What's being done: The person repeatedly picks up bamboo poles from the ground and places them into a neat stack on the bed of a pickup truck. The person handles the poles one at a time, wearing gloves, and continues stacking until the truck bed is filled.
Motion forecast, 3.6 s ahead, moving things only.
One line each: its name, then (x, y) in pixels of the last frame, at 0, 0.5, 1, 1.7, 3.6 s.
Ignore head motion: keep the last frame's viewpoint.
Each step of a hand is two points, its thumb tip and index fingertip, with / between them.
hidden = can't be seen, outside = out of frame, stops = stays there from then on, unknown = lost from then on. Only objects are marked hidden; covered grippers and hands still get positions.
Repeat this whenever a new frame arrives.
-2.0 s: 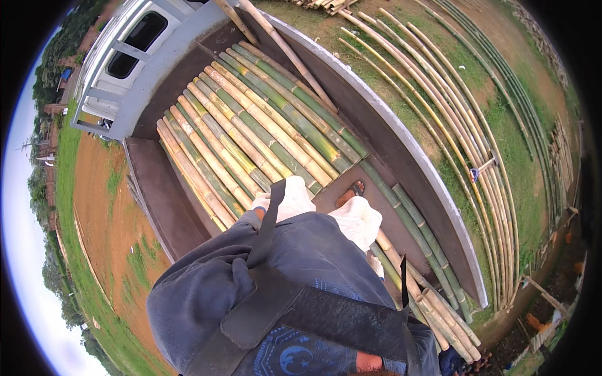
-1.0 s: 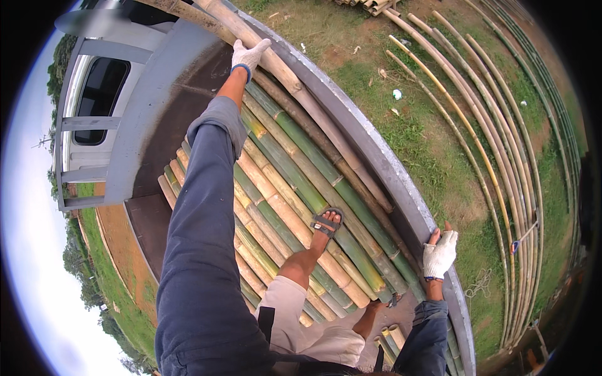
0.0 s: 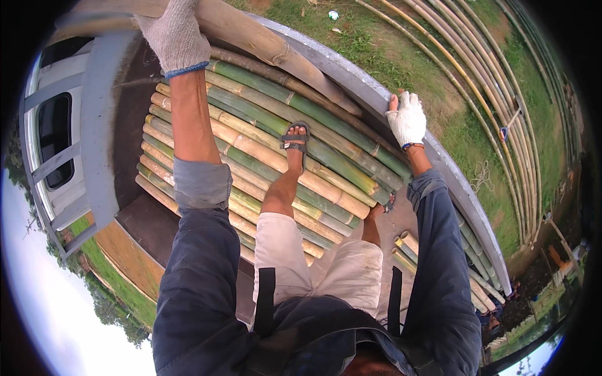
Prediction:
long brown bamboo pole: (226, 26) (368, 25) hidden (433, 44) (326, 228)
thick green bamboo pole: (473, 258) (473, 258) (473, 258) (473, 258) (399, 201)
left hand: outside (469, 99)/(434, 40) (520, 182)/(484, 71) (533, 186)/(508, 99) (378, 221)/(381, 219)
right hand: (393, 97)/(401, 92) (422, 132)/(427, 108) (523, 258)/(547, 219) (410, 291)/(409, 289) (437, 223)/(443, 222)

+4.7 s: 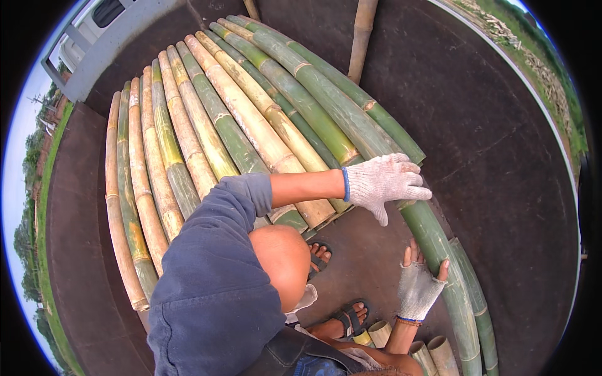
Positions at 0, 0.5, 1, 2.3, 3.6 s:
thick green bamboo pole: (400, 179) (415, 167) (388, 137) (366, 75) (356, 60)
left hand: (400, 204)/(424, 190) (421, 192)/(442, 181) (367, 125)/(394, 113) (383, 44)/(347, 28) (394, 55)/(401, 36)
right hand: (448, 262)/(433, 242) (467, 337)/(482, 305) (486, 356)/(496, 342) (461, 140)/(472, 135) (448, 99)/(464, 88)

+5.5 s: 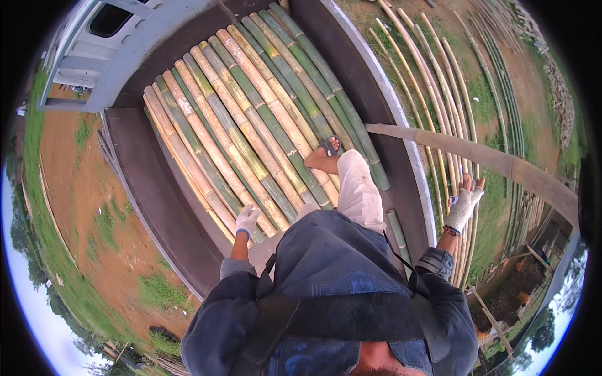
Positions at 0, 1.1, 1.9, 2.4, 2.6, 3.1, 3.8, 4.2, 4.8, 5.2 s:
right hand: (468, 175)/(483, 175) (522, 210)/(515, 213) outside outside outside outside (301, 94)/(299, 106) (258, 55)/(258, 68) (268, 137)/(265, 147) (358, 207)/(353, 215)

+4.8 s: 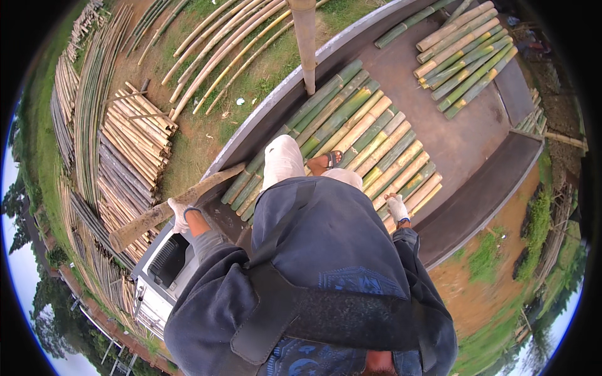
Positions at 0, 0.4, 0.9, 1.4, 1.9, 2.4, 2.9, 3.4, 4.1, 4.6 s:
dark green bamboo pole: (414, 19) (414, 19) (414, 19) (414, 19) (414, 19) (414, 19) (414, 19) (410, 22) (402, 33) (356, 77)
left hand: (173, 195)/(175, 230) (296, 56)/(246, 48) outside (276, 8)/(249, 17) (276, 20)/(233, 53) (291, 30)/(262, 62) (384, 52)/(366, 54) (374, 47)/(367, 50) (379, 57)/(376, 62) (340, 110)/(338, 116)
right hand: (385, 194)/(389, 192) (417, 139)/(420, 136) (430, 142)/(429, 139) (441, 107)/(441, 103) (455, 131)/(452, 131) (460, 100)/(459, 101) (466, 71)/(464, 71) (408, 40)/(407, 44) (434, 18)/(423, 15) (400, 38)/(391, 38)

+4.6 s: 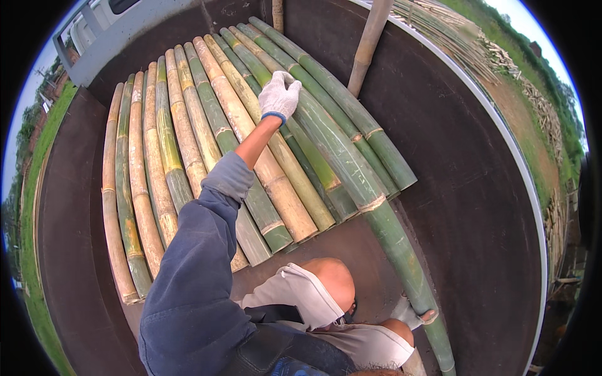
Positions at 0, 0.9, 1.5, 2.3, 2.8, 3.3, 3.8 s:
dark green bamboo pole: (367, 193) (344, 148) (346, 149) (337, 124) (340, 113) (332, 110) (333, 108)
left hand: (304, 86)/(293, 81) (366, 220)/(387, 209) (368, 236)/(395, 218) (323, 118)/(311, 98) (337, 97)/(311, 82) (330, 84)/(304, 75) (333, 79)/(321, 66)
right hand: (435, 309)/(430, 296) (419, 330)/(438, 316) (390, 239)/(403, 223) (387, 221)/(406, 199) (375, 237)/(384, 226) (407, 186)/(423, 182) (383, 278)/(403, 273)

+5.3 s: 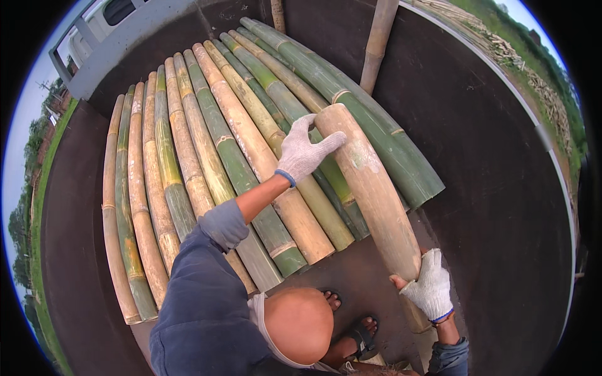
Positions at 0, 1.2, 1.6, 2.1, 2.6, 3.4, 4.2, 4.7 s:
thick tan bamboo pole: (390, 230) (381, 179) (370, 171) (366, 170) (368, 171) (328, 124) (324, 129) (324, 129)
thin pale green bamboo pole: outside outside outside outside outside outside outside (475, 374)
left hand: (342, 143)/(316, 117) (394, 259)/(425, 255) (388, 232)/(420, 220) (357, 141)/(326, 110) (314, 90)/(302, 82) (287, 78)/(285, 79) (391, 309)/(406, 312) (396, 362)/(435, 335)
right hand: (393, 282)/(421, 253) (425, 355)/(447, 334) (434, 357)/(452, 336) (457, 292)/(476, 270) (495, 326)/(486, 312) (422, 163)/(418, 159) (420, 372)/(428, 362) (406, 362)/(420, 346)

